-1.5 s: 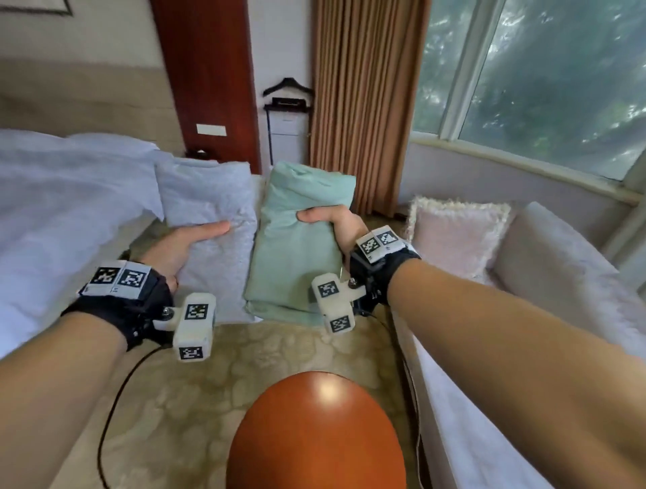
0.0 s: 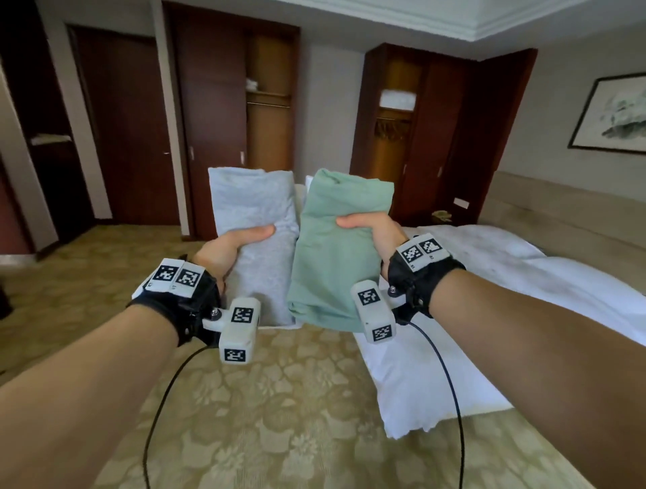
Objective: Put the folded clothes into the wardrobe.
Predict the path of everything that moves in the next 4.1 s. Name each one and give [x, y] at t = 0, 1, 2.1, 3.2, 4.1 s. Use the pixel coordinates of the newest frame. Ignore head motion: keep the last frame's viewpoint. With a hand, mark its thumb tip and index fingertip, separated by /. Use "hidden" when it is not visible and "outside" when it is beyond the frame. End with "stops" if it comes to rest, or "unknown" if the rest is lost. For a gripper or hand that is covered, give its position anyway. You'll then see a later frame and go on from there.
folded clothes stack with grey top: [256, 245] [227, 149] [238, 126] [253, 117] [264, 96]
folded clothes stack with green top: [338, 248] [259, 150] [257, 129] [265, 119] [276, 98]
left hand: [279, 233]/[284, 248] [236, 140]/[232, 149] [243, 123]/[243, 126] [255, 114]/[257, 116] [267, 95]/[268, 96]
right hand: [333, 228]/[334, 219] [256, 139]/[257, 139] [254, 123]/[256, 122] [263, 114]/[267, 114] [273, 95]/[276, 93]

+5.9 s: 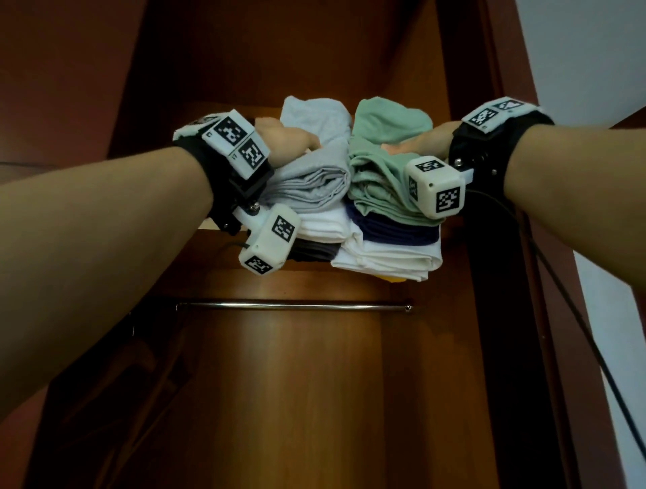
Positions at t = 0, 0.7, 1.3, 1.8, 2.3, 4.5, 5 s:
folded clothes stack with grey top: [311, 192] [314, 198] [317, 206] [324, 208] [322, 205] [298, 180] [308, 183]

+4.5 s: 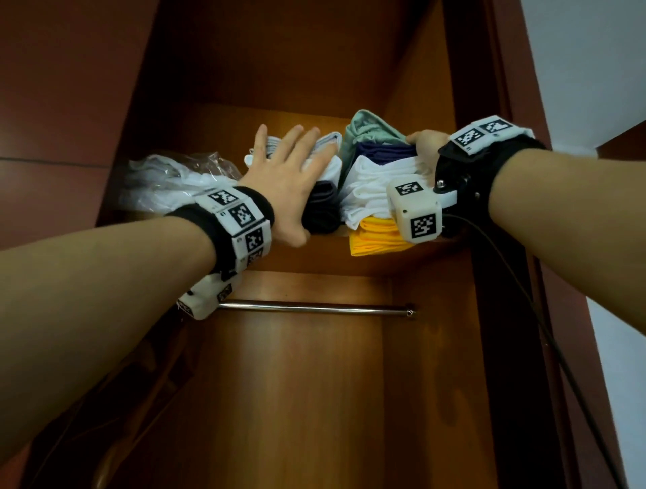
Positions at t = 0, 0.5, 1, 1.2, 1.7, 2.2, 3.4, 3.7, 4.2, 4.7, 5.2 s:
folded clothes stack with grey top: [303, 181] [312, 184] [315, 174] stops
folded clothes stack with green top: hidden hidden [393, 184] [400, 182] [396, 182] [394, 183] [431, 187] [429, 189] [423, 187] [423, 187] [429, 173]
left hand: [289, 238]/[319, 150] [320, 217]/[336, 147] [374, 257]/[403, 169] [380, 238]/[404, 158] [379, 239]/[399, 152] [371, 236]/[382, 152] [426, 230]/[426, 157] [413, 241]/[418, 152] [404, 220]/[412, 170] [402, 219]/[411, 167] [323, 129]/[305, 84]

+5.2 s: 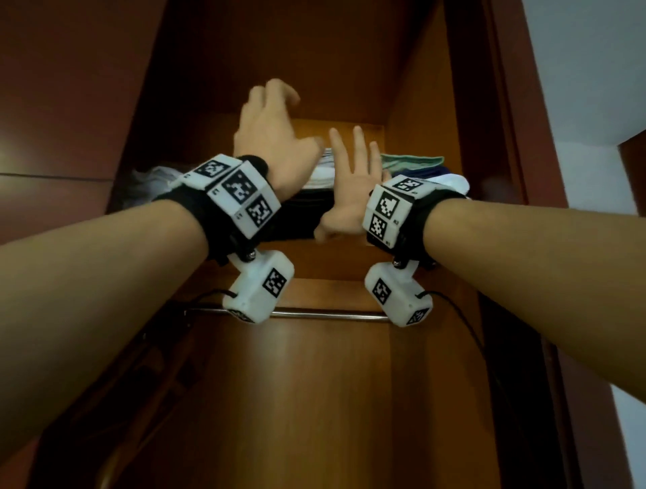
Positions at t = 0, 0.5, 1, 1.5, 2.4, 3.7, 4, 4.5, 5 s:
folded clothes stack with grey top: [311, 197] [291, 193] [334, 192] [346, 191] [354, 196] stops
folded clothes stack with green top: [422, 179] [422, 179] [422, 179] [422, 179] [429, 195] hidden [407, 199] [404, 200] [410, 197]
left hand: [314, 139]/[296, 95] [289, 184]/[256, 158] [329, 195]/[301, 173] [342, 196]/[314, 179] [352, 182]/[310, 172] [353, 174]/[317, 165] [352, 178]/[318, 172] stops
right hand: [315, 236]/[332, 133] [304, 230]/[296, 160] [348, 215]/[341, 172] [353, 203]/[359, 155] [383, 176]/[414, 147] unknown

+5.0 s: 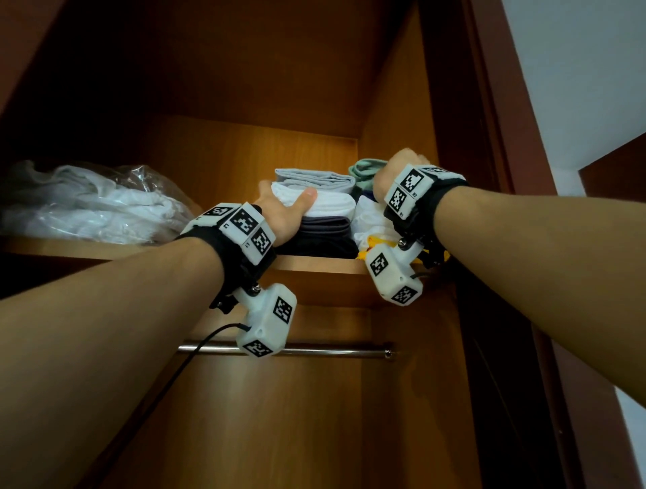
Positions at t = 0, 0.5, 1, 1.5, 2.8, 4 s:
folded clothes stack with green top: [382, 214] [382, 220] [397, 211] [400, 213] [393, 209] [388, 212]
left hand: [310, 186]/[272, 184] [308, 189]/[282, 170] [315, 173]/[283, 190] [328, 188]/[276, 190] [287, 169]/[300, 194] [291, 156]/[295, 191]
right hand: [377, 178]/[390, 165] [360, 172]/[354, 183] [364, 189]/[396, 168] [368, 208]/[404, 187] [323, 185]/[358, 159] [339, 174]/[381, 157]

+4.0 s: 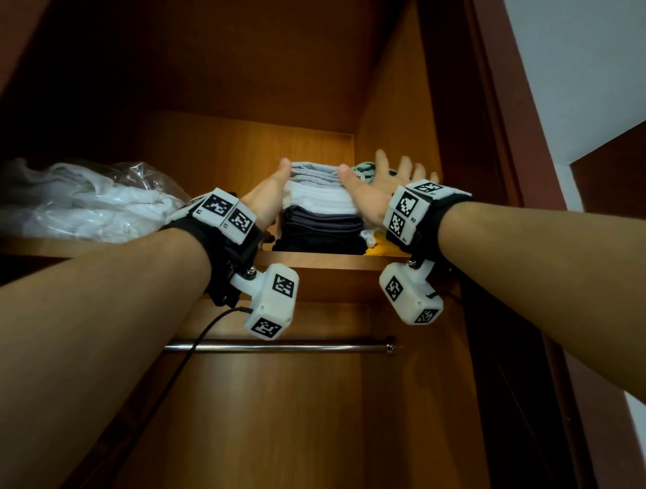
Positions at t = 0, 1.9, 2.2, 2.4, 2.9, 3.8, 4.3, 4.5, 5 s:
folded clothes stack with green top: [392, 207] [401, 217] [401, 217] hidden hidden hidden hidden hidden hidden
left hand: [294, 151]/[297, 187] outside unknown

